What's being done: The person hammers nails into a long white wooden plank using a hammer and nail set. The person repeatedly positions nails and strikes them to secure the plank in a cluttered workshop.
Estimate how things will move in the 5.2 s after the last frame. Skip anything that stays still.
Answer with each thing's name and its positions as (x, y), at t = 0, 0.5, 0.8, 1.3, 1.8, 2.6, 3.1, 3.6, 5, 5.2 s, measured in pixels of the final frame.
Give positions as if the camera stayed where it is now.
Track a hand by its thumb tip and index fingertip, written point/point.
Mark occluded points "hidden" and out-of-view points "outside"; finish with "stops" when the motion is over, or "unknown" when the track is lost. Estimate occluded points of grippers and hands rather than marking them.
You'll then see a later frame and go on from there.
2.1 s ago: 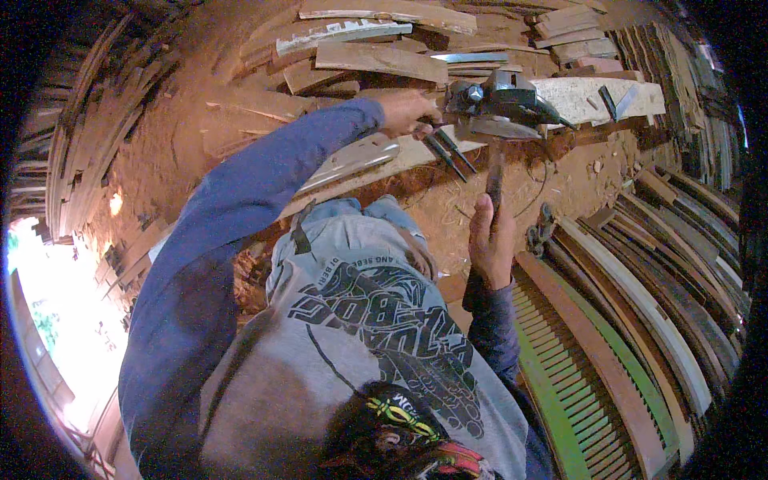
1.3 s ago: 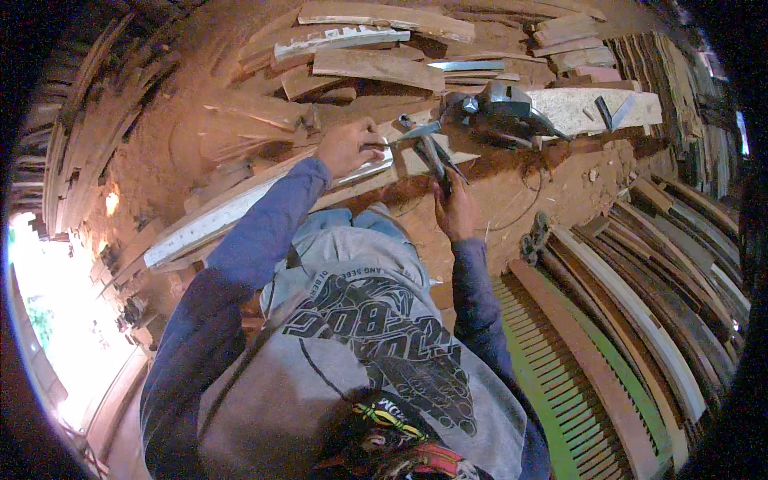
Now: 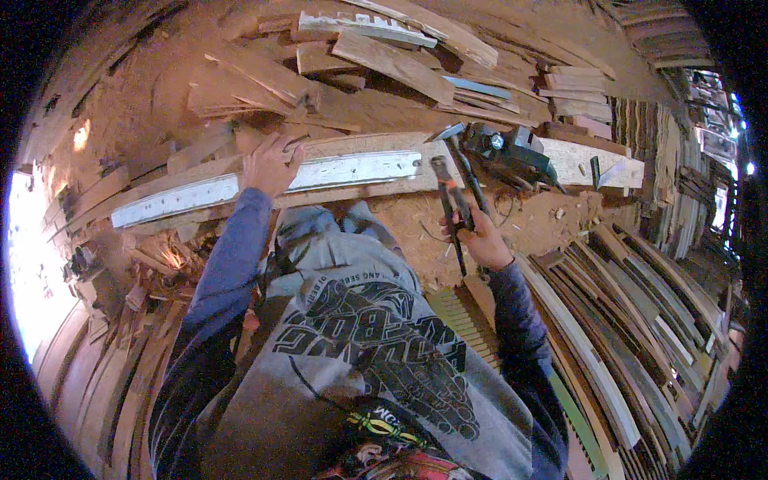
hammer with wooden handle: (466, 168) (466, 168) (466, 168) (466, 168) (466, 168) (466, 168) (462, 166) (469, 176) (506, 200) (476, 194)
metal pincers with orange trim: (450, 202) (432, 196) (438, 194) (437, 179) (439, 204) (442, 193) (429, 179) stops
thin steel nail set: (296, 140) (305, 141) (309, 142) (313, 146) (311, 143) (295, 144) (284, 137) (394, 136) (420, 152) (422, 150)
left hand: (301, 150)/(286, 141) (306, 150)/(295, 140) (310, 152)/(300, 141) (314, 153)/(304, 148) (310, 152)/(300, 141) (300, 149)/(287, 137) (286, 140)/(282, 133) (400, 138)/(398, 134) (410, 161)/(424, 159) (413, 156)/(425, 152)
right hand: (455, 233)/(449, 215) (465, 235)/(457, 224) (474, 215)/(470, 210) (466, 183)/(453, 182) (447, 237)/(456, 228) (436, 218)/(439, 210) (454, 183)/(469, 174) (465, 198)/(477, 192) (488, 232)/(503, 214) (474, 230)/(487, 212)

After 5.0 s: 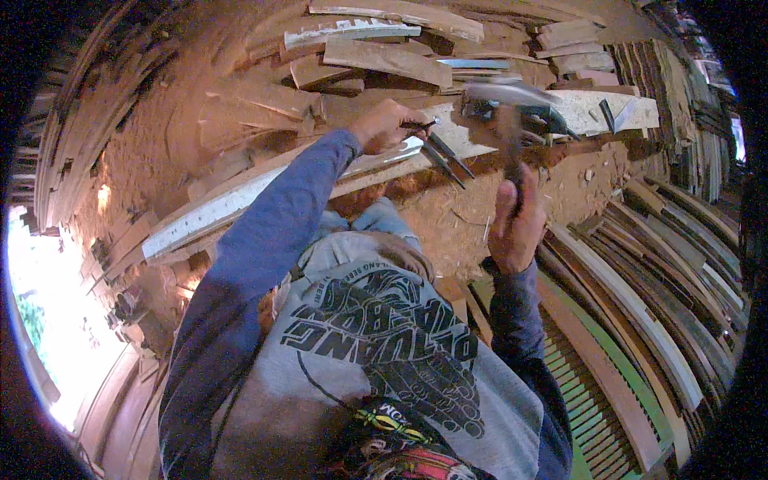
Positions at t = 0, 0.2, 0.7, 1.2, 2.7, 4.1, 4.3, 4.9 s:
hammer with wooden handle: (511, 146) (479, 147) (549, 149) (524, 143) (499, 130) (460, 126) (457, 106) (486, 82)
thin steel nail set: (420, 126) (421, 124) (414, 126) (420, 125) (410, 117) (385, 119) (392, 119) (398, 121)
left hand: (412, 137)/(426, 131) (414, 131)/(425, 125) (407, 136)/(418, 129) (411, 132)/(425, 128) (422, 112)/(414, 114) (382, 130)/(391, 125) (383, 131)/(395, 127) (393, 131)/(402, 129)
right hand: (500, 181)/(512, 161) (486, 184)/(496, 164) (502, 171)/(516, 153) (498, 172)/(503, 156) (497, 153)/(491, 154) (470, 158)/(477, 141) (460, 143)/(468, 120) (472, 123)/(479, 105)

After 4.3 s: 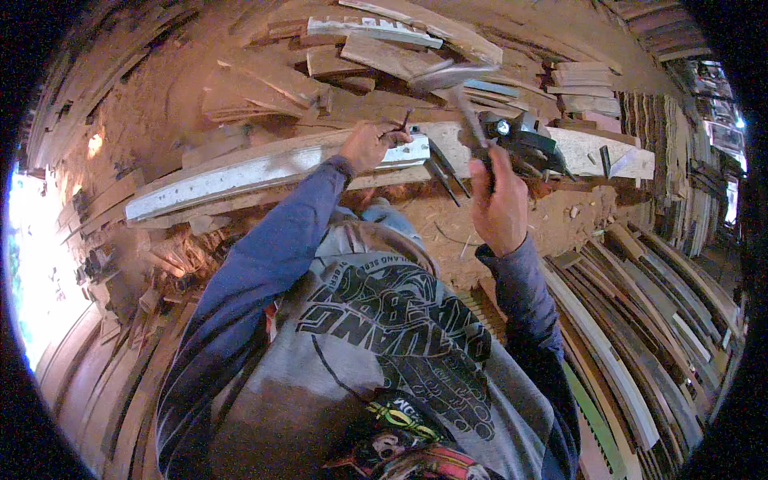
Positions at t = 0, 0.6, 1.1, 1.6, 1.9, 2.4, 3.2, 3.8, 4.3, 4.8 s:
hammer with wooden handle: (474, 128) (507, 112) (491, 144) (486, 178) (465, 174) (449, 177) (496, 160) (496, 183) (476, 169) (465, 171)
thin steel nail set: (403, 126) (409, 129) (398, 114) (364, 108) (370, 128) (384, 139) (401, 135) (432, 133) (424, 136) (425, 138)
left hand: (392, 136)/(404, 134) (402, 138)/(410, 138) (406, 118)/(395, 120) (375, 112)/(376, 118) (366, 138)/(368, 138) (375, 150)/(385, 146) (389, 144)/(397, 141) (422, 143)/(418, 136) (418, 146)/(416, 135) (415, 148)/(416, 140)
right hand: (471, 165)/(482, 145) (488, 149)/(497, 133) (488, 169)/(490, 167) (480, 200)/(475, 203) (462, 200)/(457, 205) (446, 210)/(448, 203) (466, 196)/(484, 181) (484, 209)/(475, 204) (474, 188)/(469, 189) (463, 192)/(457, 197)

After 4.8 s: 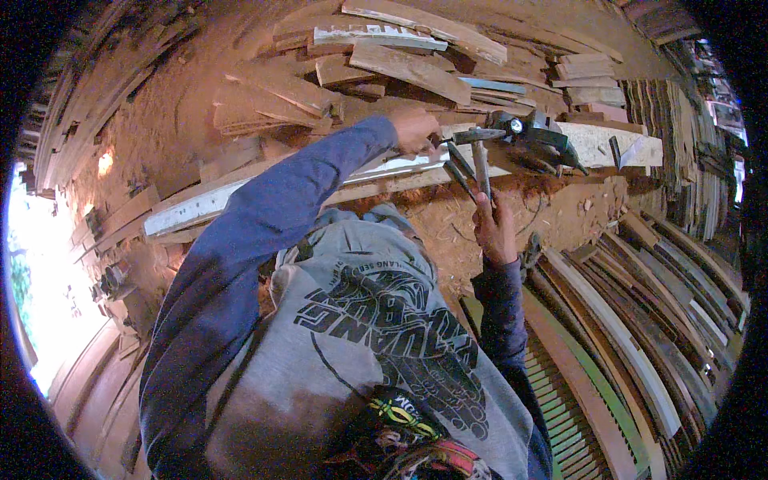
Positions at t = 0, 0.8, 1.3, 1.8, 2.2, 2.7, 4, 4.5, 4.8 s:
hammer with wooden handle: (482, 172) (452, 163) (415, 133) (433, 100) (397, 136) (440, 131) (359, 173) (314, 122) (317, 151)
thin steel nail set: (440, 142) (361, 130) (366, 136) (374, 136) (372, 137) (364, 129) (321, 146) (324, 149) (324, 152)
left hand: (432, 151)/(432, 144) (360, 144)/(365, 137) (362, 147)/(368, 143) (359, 151)/(372, 144) (368, 152)/(372, 147) (370, 131)/(360, 130) (319, 156)/(321, 150) (319, 164)/(322, 152) (317, 165)/(323, 154)
right hand: (481, 192)/(476, 197) (451, 190)/(451, 186) (420, 171)/(433, 154) (414, 152)/(427, 132) (421, 153)/(432, 137) (441, 160)/(451, 157) (362, 207)/(374, 193) (325, 178)/(340, 144) (337, 181)/(348, 154)

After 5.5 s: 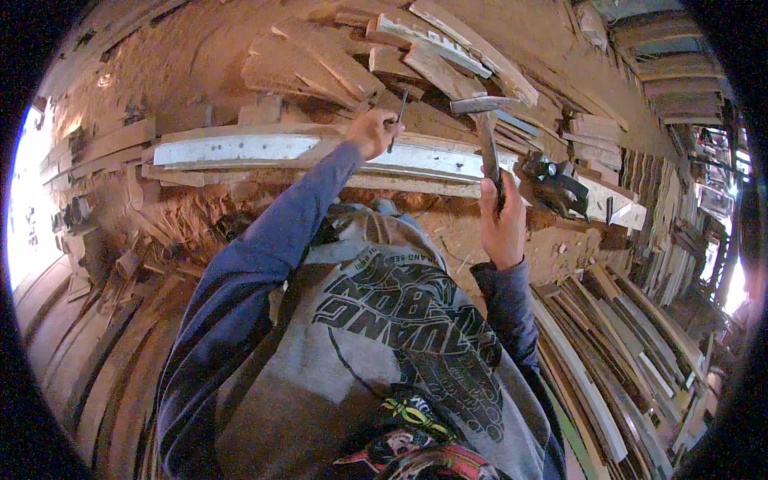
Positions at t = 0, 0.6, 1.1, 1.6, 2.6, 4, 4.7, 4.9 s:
hammer with wooden handle: (490, 151) (470, 133) (467, 125) (481, 86) (486, 158) (483, 183) (516, 201) (494, 188)
thin steel nail set: (397, 121) (396, 119) (394, 121) (394, 124) (381, 113) (412, 141) (422, 143) (419, 143)
left hand: (402, 126)/(393, 127) (396, 128)/(392, 132) (397, 129)/(390, 130) (394, 135)/(393, 130) (388, 123)/(376, 121) (400, 147)/(409, 141) (408, 148)/(424, 144) (398, 149)/(413, 143)
right hand: (482, 181)/(491, 174) (469, 164)/(480, 152) (468, 155)/(477, 147) (478, 120)/(487, 109) (481, 184)/(479, 185) (465, 215)/(474, 201) (484, 214)/(489, 207) (475, 216)/(480, 209)

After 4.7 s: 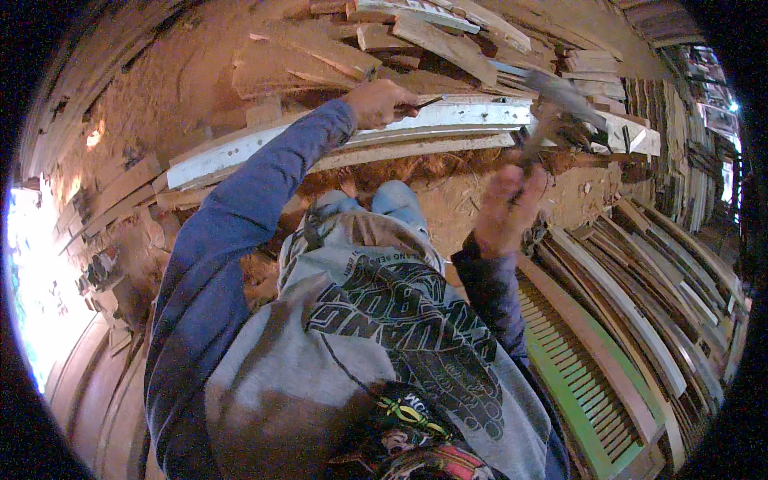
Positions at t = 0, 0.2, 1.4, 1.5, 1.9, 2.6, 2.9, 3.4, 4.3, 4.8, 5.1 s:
hammer with wooden handle: (536, 142) (510, 132) (489, 153) (500, 150) (481, 154) (481, 162) (482, 149) (488, 142) (527, 161) (483, 158) (486, 151)
thin steel nail set: (421, 104) (419, 105) (440, 114) (440, 114) (438, 114) (388, 93) (387, 94) (392, 103) (393, 107) (419, 99) (420, 104)
left hand: (408, 112)/(424, 105) (398, 116)/(412, 106) (425, 120)/(430, 115) (423, 119)/(426, 115) (428, 120)/(425, 112) (382, 101)/(387, 100) (384, 106)/(387, 106) (380, 112)/(388, 108) (380, 121)/(389, 109) (409, 109)/(412, 103) (409, 115)/(405, 105)
right hand: (506, 162)/(510, 155) (497, 167)/(500, 158) (475, 173)/(465, 174) (476, 171)/(467, 174) (476, 171)/(468, 176) (473, 184)/(467, 189) (472, 181)/(467, 178) (470, 189)/(476, 167) (455, 183)/(478, 154) (473, 186)/(467, 180) (479, 172)/(471, 165)

